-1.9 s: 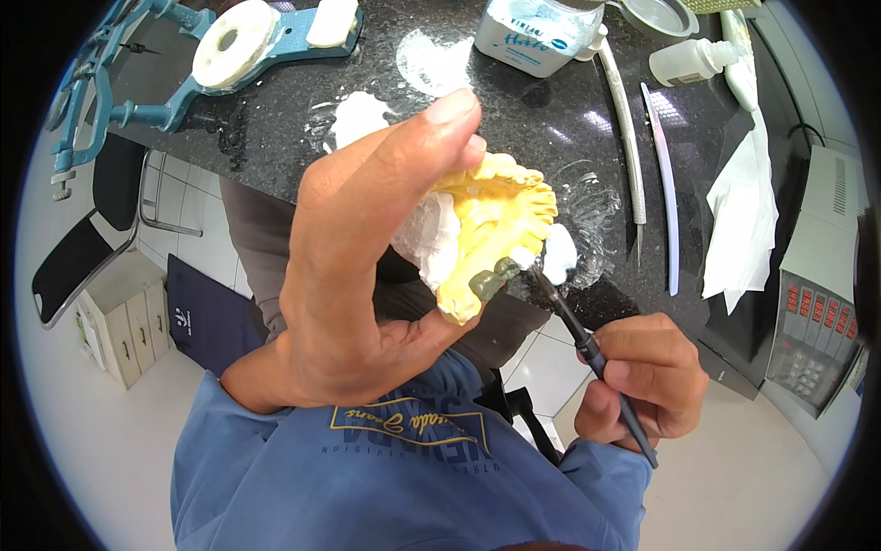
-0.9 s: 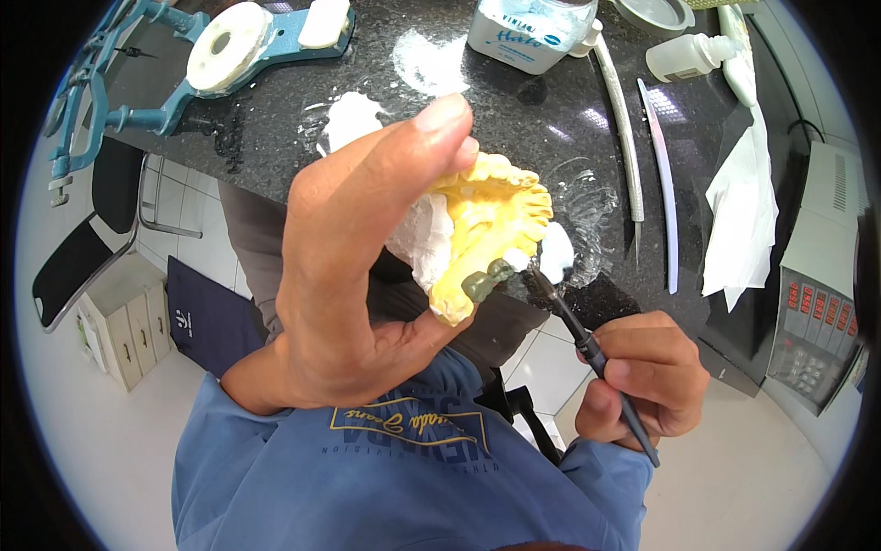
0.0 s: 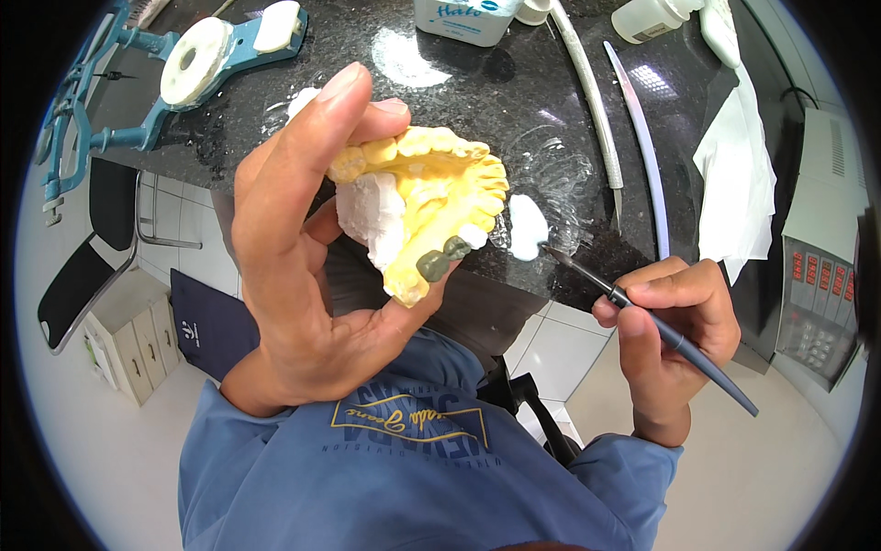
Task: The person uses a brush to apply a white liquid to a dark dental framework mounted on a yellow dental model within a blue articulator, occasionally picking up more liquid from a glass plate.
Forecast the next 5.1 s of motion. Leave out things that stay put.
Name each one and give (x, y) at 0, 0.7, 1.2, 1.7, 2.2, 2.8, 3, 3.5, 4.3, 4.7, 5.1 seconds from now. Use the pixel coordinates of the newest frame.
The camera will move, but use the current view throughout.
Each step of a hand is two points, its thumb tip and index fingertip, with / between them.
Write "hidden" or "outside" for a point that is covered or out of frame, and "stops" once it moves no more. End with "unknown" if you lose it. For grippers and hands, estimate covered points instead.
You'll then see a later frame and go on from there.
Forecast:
black-handled brush: (650, 320) (606, 339) (597, 336) (596, 336) (596, 338) (645, 323) (640, 324) (643, 331) (572, 340) stops
left hand: (438, 244)/(321, 58) (444, 247)/(337, 65) (441, 242)/(342, 69) unknown
right hand: (615, 307)/(640, 291) (572, 352)/(608, 327) (559, 343)/(601, 321) (562, 342)/(600, 324) (563, 346)/(599, 328) (610, 315)/(642, 296) (607, 311)/(638, 294) (607, 332)/(644, 306) (535, 356)/(587, 348) stops

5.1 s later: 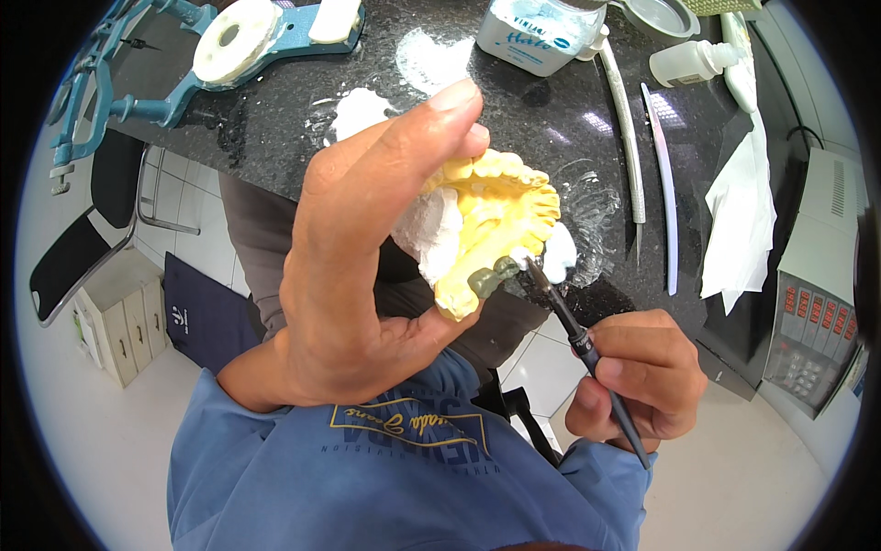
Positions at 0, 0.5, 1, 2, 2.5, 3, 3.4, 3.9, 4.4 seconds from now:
black-handled brush: (591, 358) (645, 361) (651, 348) (588, 360) stops
right hand: (556, 370)/(608, 366) (616, 379)/(648, 358) (624, 337)/(648, 322) (558, 367)/(605, 368) (563, 363)/(607, 363) stops

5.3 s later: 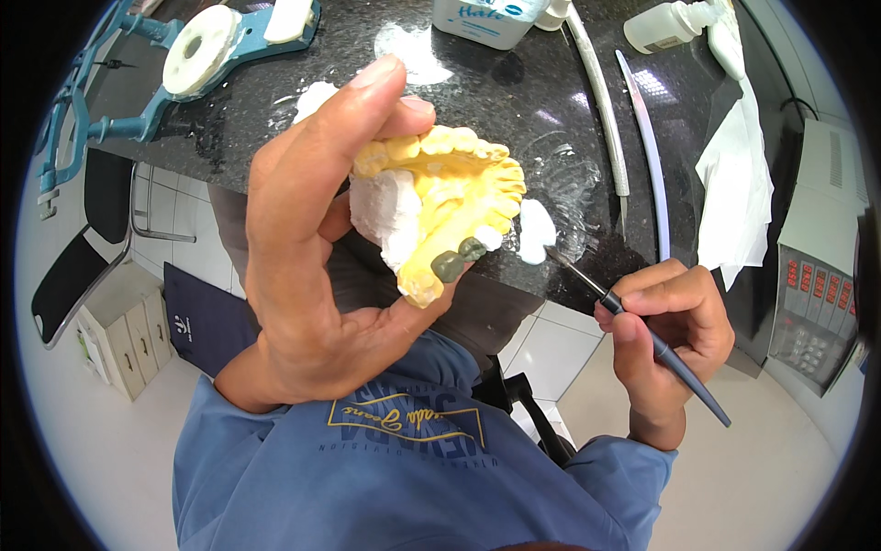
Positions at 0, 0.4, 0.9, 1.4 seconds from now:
black-handled brush: (641, 329) (628, 341) (581, 344) (580, 342)
left hand: (452, 250)/(364, 50) (436, 234)/(379, 66) unknown
right hand: (604, 317)/(634, 302) (585, 374)/(632, 344) (543, 353)/(599, 347) (544, 354)/(598, 349)

